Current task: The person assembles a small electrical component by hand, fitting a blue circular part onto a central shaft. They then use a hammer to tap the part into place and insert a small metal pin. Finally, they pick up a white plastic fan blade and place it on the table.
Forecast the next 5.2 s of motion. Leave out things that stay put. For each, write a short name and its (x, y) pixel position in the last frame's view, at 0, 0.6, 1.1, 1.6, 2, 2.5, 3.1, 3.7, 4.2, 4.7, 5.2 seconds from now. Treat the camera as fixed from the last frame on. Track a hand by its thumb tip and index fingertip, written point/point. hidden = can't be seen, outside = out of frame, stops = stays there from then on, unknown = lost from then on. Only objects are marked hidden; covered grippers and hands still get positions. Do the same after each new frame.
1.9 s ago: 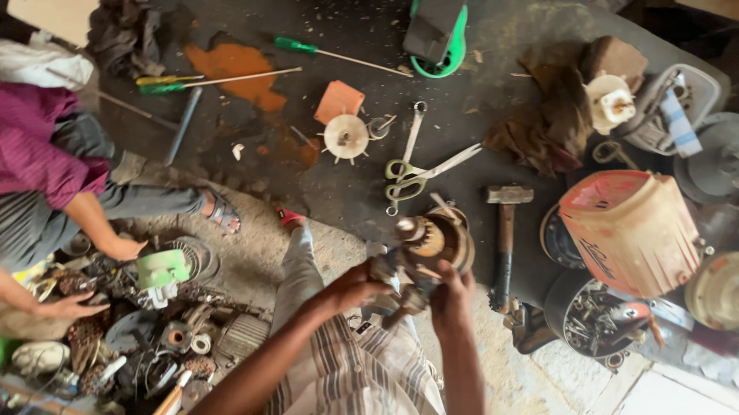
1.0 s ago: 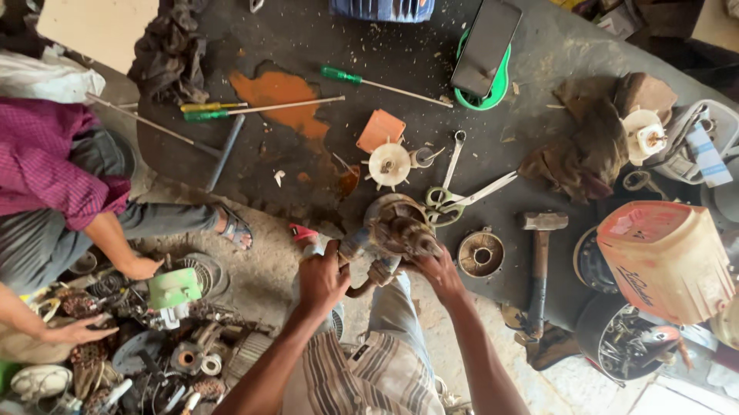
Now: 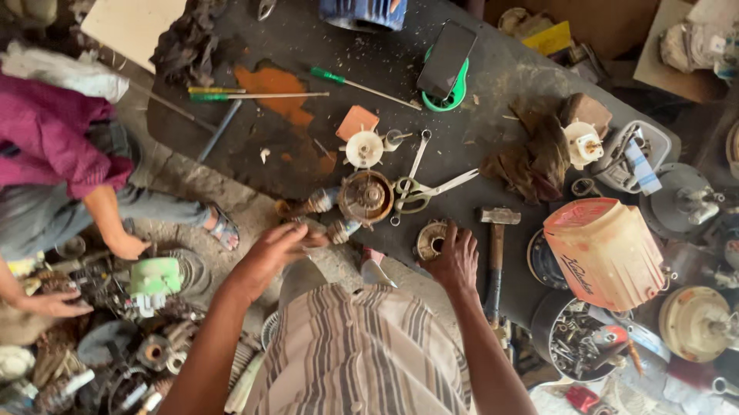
blue circular end cover: (435, 242) (468, 249) (459, 228) (379, 201) (375, 196) (364, 192) (369, 185) (376, 173) (369, 181) (365, 184) (360, 186)
left hand: (304, 226)/(319, 233) (339, 269)/(338, 255) (280, 282)/(280, 270) (297, 261)/(298, 250) (280, 265)/(283, 257) (325, 242)/(328, 229) (339, 177)/(343, 167) (331, 175)/(331, 168) (388, 238)/(379, 214) (372, 233)/(350, 199) (348, 224)/(339, 202)
right hand: (418, 265)/(453, 218) (455, 264)/(489, 221) (430, 237)/(481, 201) (362, 223)/(373, 163) (354, 216)/(377, 152) (345, 212)/(363, 150) (366, 225)/(347, 156) (369, 193)/(399, 150) (361, 214)/(357, 136) (360, 219)/(351, 148) (358, 222)/(349, 147)

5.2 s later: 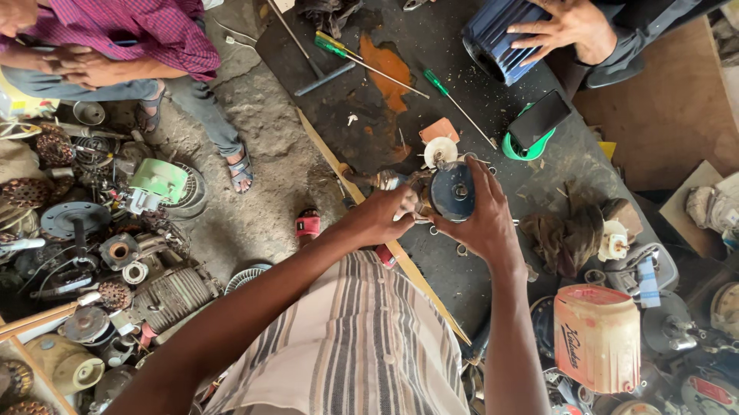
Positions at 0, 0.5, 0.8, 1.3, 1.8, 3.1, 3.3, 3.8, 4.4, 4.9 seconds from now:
left hand: (415, 219)/(414, 197) (432, 174)/(437, 168) (432, 173)/(436, 169) (428, 176)/(436, 169) (428, 177)/(436, 170) (424, 181)/(438, 170) (423, 181)/(438, 170) (422, 178)/(436, 169) stops
right hand: (434, 220)/(470, 155) (437, 221)/(466, 162) (435, 217)/(469, 162) (430, 217)/(467, 167) (430, 218)/(468, 166) (439, 229)/(456, 172) (437, 224)/(457, 168) (435, 223)/(452, 169) (437, 215)/(458, 158) (437, 218)/(457, 161)

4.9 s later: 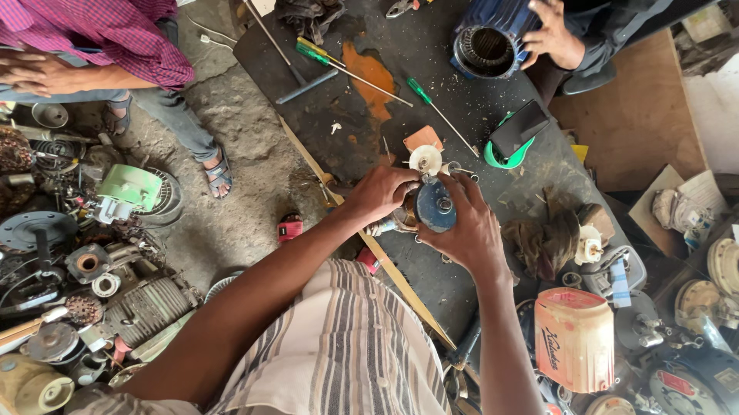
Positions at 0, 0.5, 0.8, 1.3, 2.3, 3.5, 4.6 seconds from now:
blue circular end cover: (438, 205) (437, 209) (436, 210) (438, 209) (455, 212) (458, 211) (447, 210)
left hand: (411, 186)/(420, 180) (408, 186)/(418, 181) (407, 187)/(417, 181) (392, 212)/(393, 201) (454, 244)/(476, 194) (470, 229)/(478, 189) (439, 252)/(463, 229)
right hand: (422, 230)/(442, 173) (424, 234)/(437, 177) (420, 236)/(437, 179) (494, 216)/(486, 204) (461, 211)/(460, 205) (465, 231)/(469, 222) (422, 243)/(421, 246)

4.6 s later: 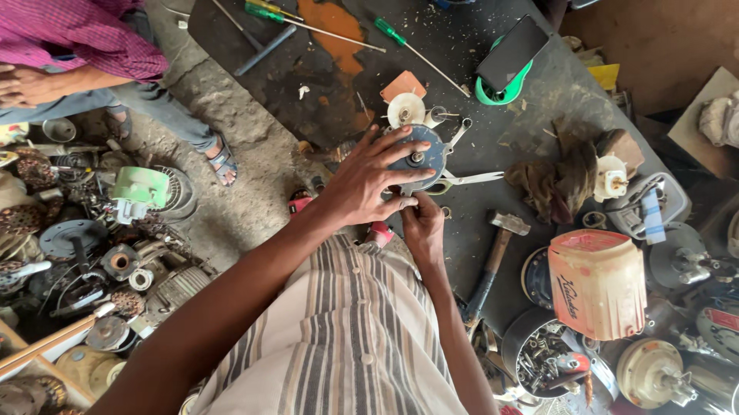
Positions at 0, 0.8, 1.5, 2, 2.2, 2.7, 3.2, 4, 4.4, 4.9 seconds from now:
hammer: (495, 256) (498, 250) (471, 189) (395, 169) (403, 171) (400, 180) (395, 187) (383, 173) (395, 209) (390, 199)
left hand: (412, 205)/(434, 176) (397, 162)/(370, 121) (403, 161)/(399, 127) (402, 164)/(397, 128) (403, 163)/(396, 125) (401, 161)/(393, 125) (399, 154)/(397, 121) (399, 157)/(391, 122) (400, 152)/(387, 121) (400, 150)/(393, 120)
right hand: (404, 199)/(403, 202) (484, 255)/(505, 263) (452, 198)/(473, 207) (429, 186)/(456, 188) (437, 185)/(463, 189) (429, 201)/(457, 214) (428, 195)/(452, 206) (426, 186)/(450, 190) (428, 223)/(452, 232) (425, 213)/(452, 224)

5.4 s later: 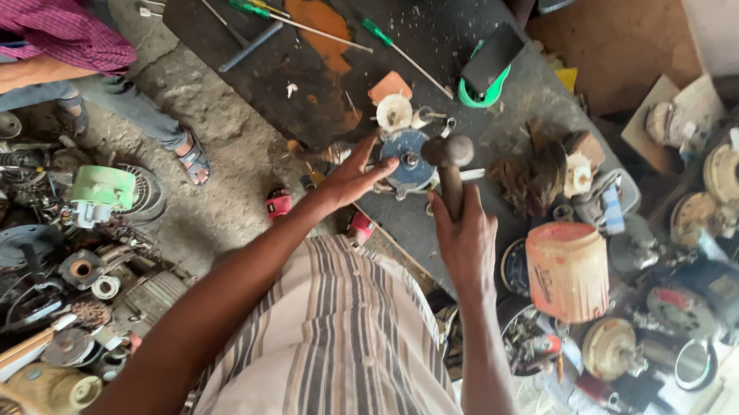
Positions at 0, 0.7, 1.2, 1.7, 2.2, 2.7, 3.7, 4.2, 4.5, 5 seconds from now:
blue circular end cover: (408, 159) (402, 160) (402, 160) (405, 159) (406, 158) (408, 162) (407, 159) (427, 161) stops
hammer: (450, 182) (431, 188) (428, 188) (459, 178) (455, 181) (447, 183) (434, 208) (465, 231) (460, 241) (459, 247)
left hand: (393, 166)/(375, 132) (389, 197)/(372, 138) (360, 187)/(356, 148) (396, 169)/(382, 181) (396, 163)/(392, 165) (399, 169)/(391, 173) (392, 160)/(373, 176) (383, 170)/(367, 181) (347, 169)/(341, 173) (347, 169)/(343, 167)
right hand: (432, 196)/(453, 203) (416, 207)/(449, 171) (408, 206)/(438, 169) (442, 198)/(477, 166) (436, 202)/(472, 172) (433, 197)/(464, 163) (424, 223)/(448, 188) (457, 241)/(475, 221) (463, 250)/(472, 235) (446, 181)/(455, 166)

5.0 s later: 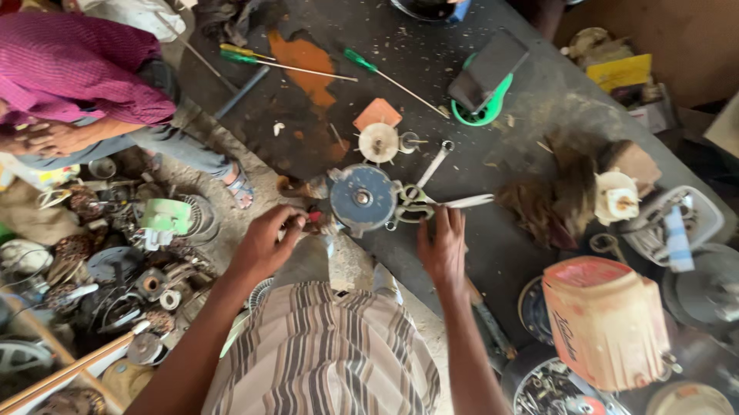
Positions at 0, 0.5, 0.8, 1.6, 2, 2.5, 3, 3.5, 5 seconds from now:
small metal bolts: hidden hidden hidden hidden (371, 299) (423, 255) (422, 241) (414, 238) hidden
small dark metal nut: hidden hidden hidden hidden (315, 263) (278, 263) (269, 266) (268, 267) (262, 267)
left hand: (301, 223)/(301, 217) (276, 225)/(278, 216) (269, 221)/(272, 214) (296, 205)/(327, 197) (307, 194)/(362, 214) (264, 202)/(314, 217) (253, 206)/(304, 216) (255, 211)/(306, 218) (244, 212)/(291, 214)
right hand: (423, 220)/(431, 204) (389, 163)/(388, 149) (393, 161)/(391, 154) (394, 189)/(396, 181) (344, 275)/(350, 261) (404, 241)/(410, 230) (405, 231)/(406, 220) (404, 230)/(401, 218) (398, 224)/(413, 229)

